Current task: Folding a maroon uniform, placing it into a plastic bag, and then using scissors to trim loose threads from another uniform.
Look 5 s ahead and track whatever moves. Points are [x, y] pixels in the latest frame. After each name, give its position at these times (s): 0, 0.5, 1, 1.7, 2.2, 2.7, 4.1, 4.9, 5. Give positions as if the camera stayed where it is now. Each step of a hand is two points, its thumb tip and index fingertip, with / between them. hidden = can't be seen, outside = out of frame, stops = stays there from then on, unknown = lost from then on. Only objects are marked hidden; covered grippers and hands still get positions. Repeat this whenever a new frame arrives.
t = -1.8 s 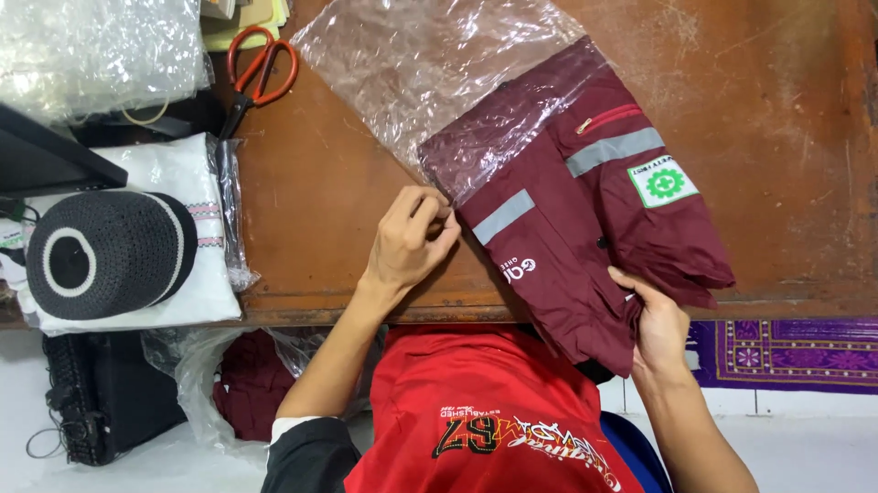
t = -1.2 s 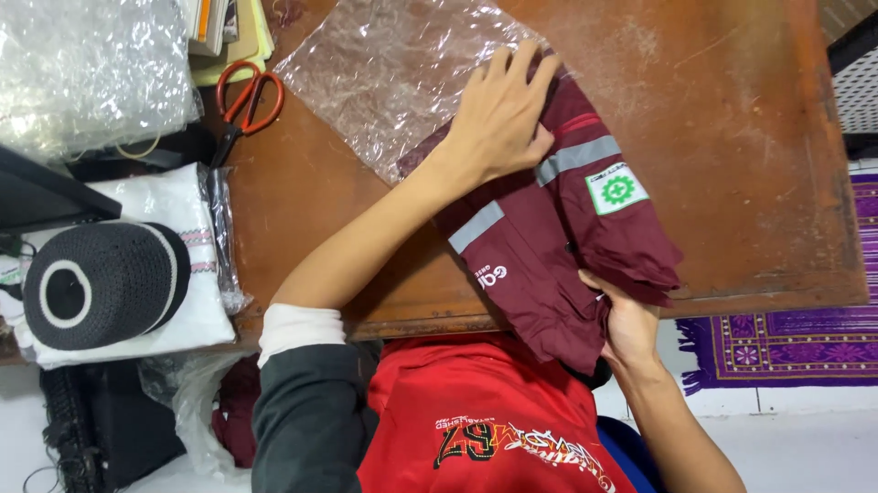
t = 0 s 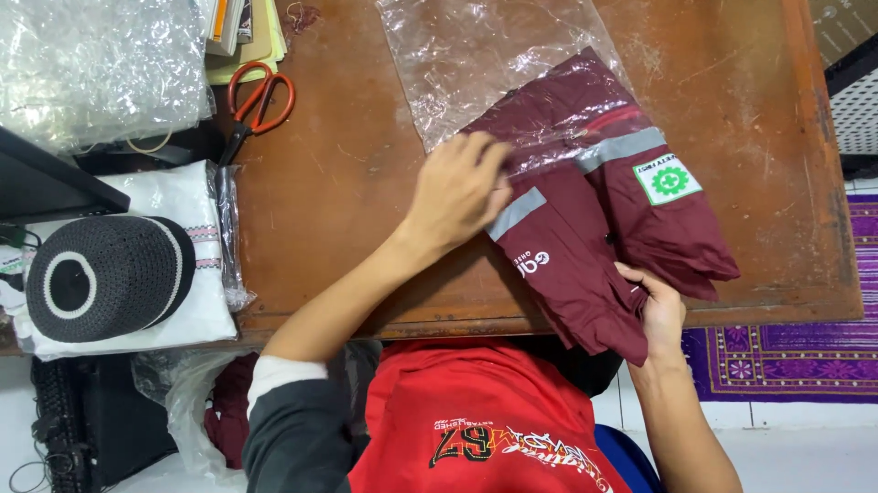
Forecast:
maroon uniform with gray stripes and green patch: [576, 199] [572, 182] [550, 175] [554, 155] [583, 158] [562, 128] [509, 123] stops
clear plastic bag: [501, 68] [501, 97] [487, 100] [504, 92] [559, 103] [535, 111] [509, 119] stops
left hand: [497, 176]/[504, 151] [478, 213]/[476, 214] [528, 216]/[520, 180] [640, 148]/[641, 151] [535, 198]/[541, 181] [522, 226]/[519, 229] [432, 235]/[438, 231] [445, 237]/[456, 203] [444, 238]/[456, 203]
right hand: [618, 271]/[621, 263] [610, 248]/[608, 241] [570, 238]/[581, 233] [558, 233]/[594, 204] [600, 219]/[609, 214] [584, 194]/[587, 192] [561, 209]/[581, 195] [598, 224]/[623, 211] [597, 221]/[632, 189]

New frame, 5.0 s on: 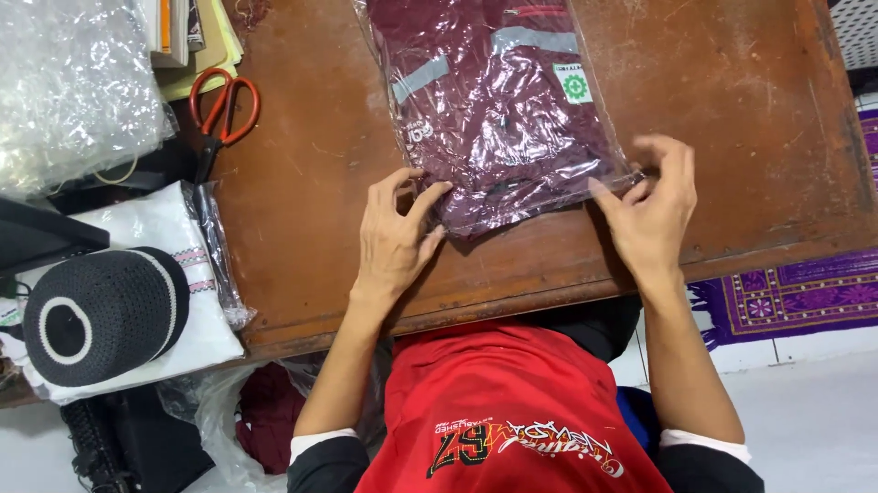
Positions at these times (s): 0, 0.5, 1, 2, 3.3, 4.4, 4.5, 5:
left hand: [437, 224]/[444, 186] [427, 220]/[446, 189] [395, 199]/[401, 173] [419, 239]/[404, 246] [415, 241]/[402, 242] [482, 51]/outside [488, 62]/outside [465, 129]/[445, 66]
right hand: [594, 182]/[627, 142] [602, 177]/[608, 174] [519, 215]/[468, 190] [616, 181]/[625, 198] [636, 184]/[634, 189] [500, 74]/[496, 17] [486, 82]/[480, 18] [510, 150]/[512, 62]

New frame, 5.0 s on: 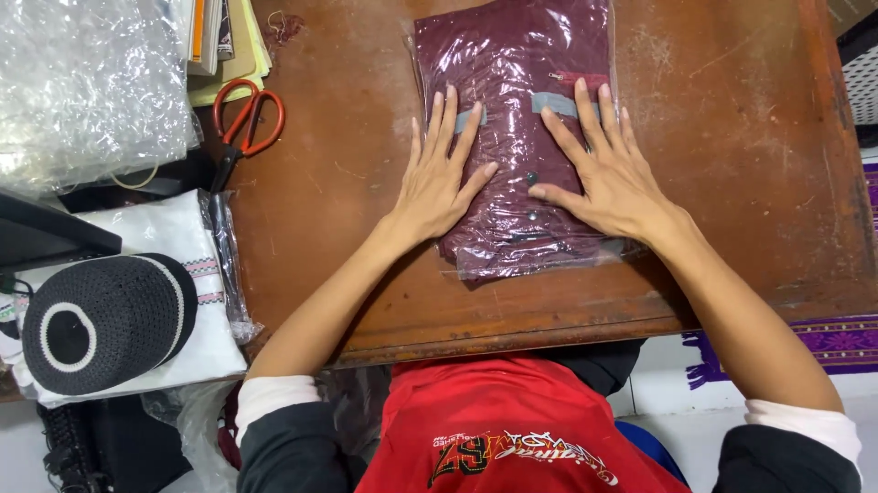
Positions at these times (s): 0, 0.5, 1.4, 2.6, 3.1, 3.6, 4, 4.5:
left hand: [493, 166]/[479, 104] [527, 148]/[515, 91] [546, 78]/[520, 7] [466, 67]/[423, 24] [524, 141]/[503, 76] [463, 173]/[449, 122] [543, 208]/[529, 136] [502, 247]/[488, 181]
right hand: [536, 191]/[546, 107] [541, 207]/[551, 120] [538, 202]/[548, 120] [567, 52]/outside [523, 143]/[526, 78] [587, 179]/[605, 109] [514, 210]/[509, 152] [552, 247]/[575, 169]

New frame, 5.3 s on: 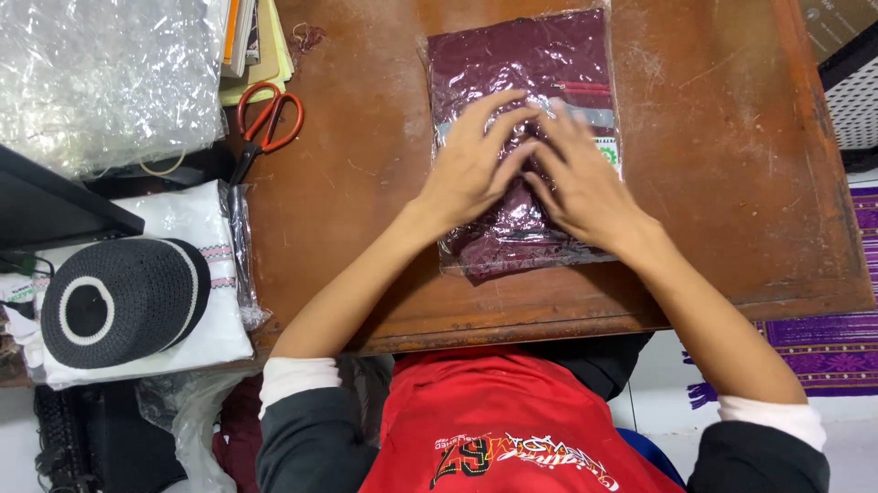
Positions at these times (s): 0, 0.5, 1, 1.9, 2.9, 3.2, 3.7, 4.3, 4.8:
maroon uniform with gray stripes and green patch: [523, 144] [523, 144] [523, 144] [530, 148] [493, 152] [492, 149] [485, 145] [482, 139] [436, 24]
clear plastic bag: [523, 144] [523, 144] [523, 144] [530, 148] [495, 152] [495, 149] [487, 145] [484, 139] [436, 24]
left hand: [526, 146]/[530, 109] [525, 177]/[523, 114] [436, 142]/[428, 130] [525, 25]/[498, 37] [416, 100]/[400, 110] [407, 105]/[367, 95] [438, 221]/[449, 244] [456, 203]/[433, 186] [367, 76]/[361, 83]
right hand: [527, 178]/[524, 131] [509, 197]/[509, 136] [599, 234]/[612, 178] [584, 254]/[635, 185] [656, 195]/[677, 186] [634, 160]/[640, 157] [591, 95]/[606, 69] [583, 127]/[588, 117] [501, 77]/[518, 73]

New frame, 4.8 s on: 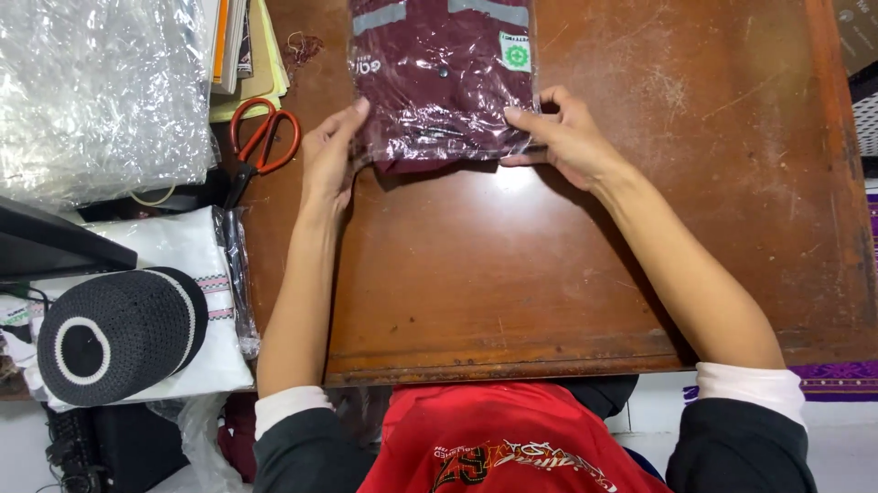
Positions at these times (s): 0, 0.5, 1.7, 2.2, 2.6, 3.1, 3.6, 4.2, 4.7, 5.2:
maroon uniform with gray stripes and green patch: [443, 48] [442, 53] [440, 55] [441, 52] [427, 24] [425, 22] [425, 22] [425, 22] [425, 22] [431, 34]
clear plastic bag: [443, 48] [442, 53] [440, 55] [441, 52] [427, 24] [425, 22] [425, 22] [425, 22] [425, 22] [434, 34]
left hand: [368, 104]/[361, 106] [368, 165]/[360, 152] [334, 117]/[325, 102] [439, 135]/[418, 77] [429, 104]/[402, 47] [422, 104]/[402, 52] [421, 110]/[401, 60] [422, 111]/[404, 57] [421, 110]/[395, 57] [417, 56]/[381, 5]
right hand: [511, 110]/[530, 102] [531, 150]/[540, 128] [564, 86]/[577, 71] [465, 152]/[492, 70] [452, 111]/[475, 31] [461, 113]/[470, 45] [469, 116]/[464, 64] [470, 112]/[459, 58] [514, 67]/[509, 40] [694, 6]/[687, 6]

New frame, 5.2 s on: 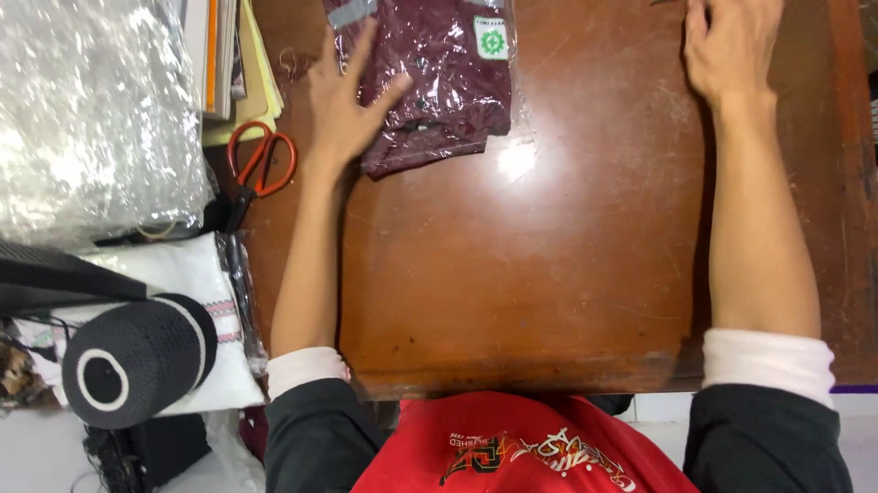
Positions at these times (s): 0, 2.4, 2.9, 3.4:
maroon uniform with gray stripes and green patch: [423, 48] [725, 14] [691, 24] hidden
clear plastic bag: [425, 48] [725, 14] [686, 29] hidden
left hand: [407, 75]/[369, 20] [669, 109]/[685, 59] [486, 204]/[464, 213] [325, 390]/[327, 402]

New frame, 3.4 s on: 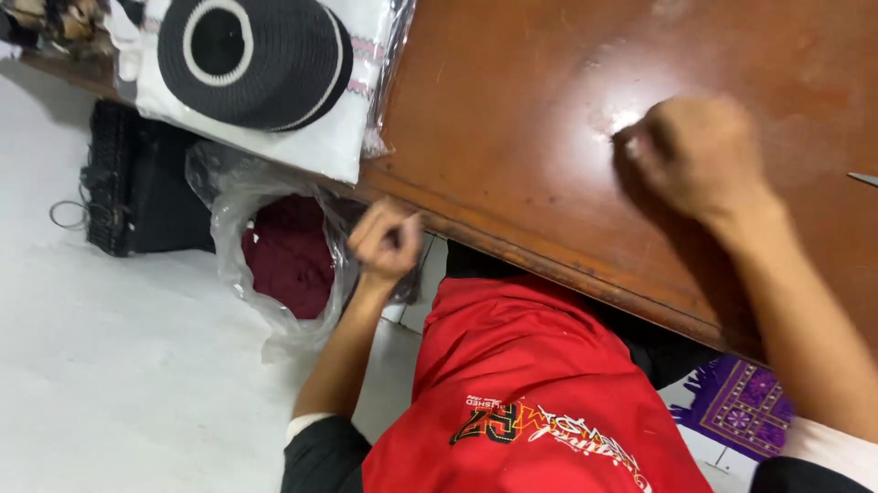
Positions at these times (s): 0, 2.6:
maroon uniform: [291, 255] [101, 292]
left hand: [425, 210]/[418, 225] [73, 361]/[67, 326]
right hand: [650, 119]/[668, 123] [438, 164]/[439, 154]

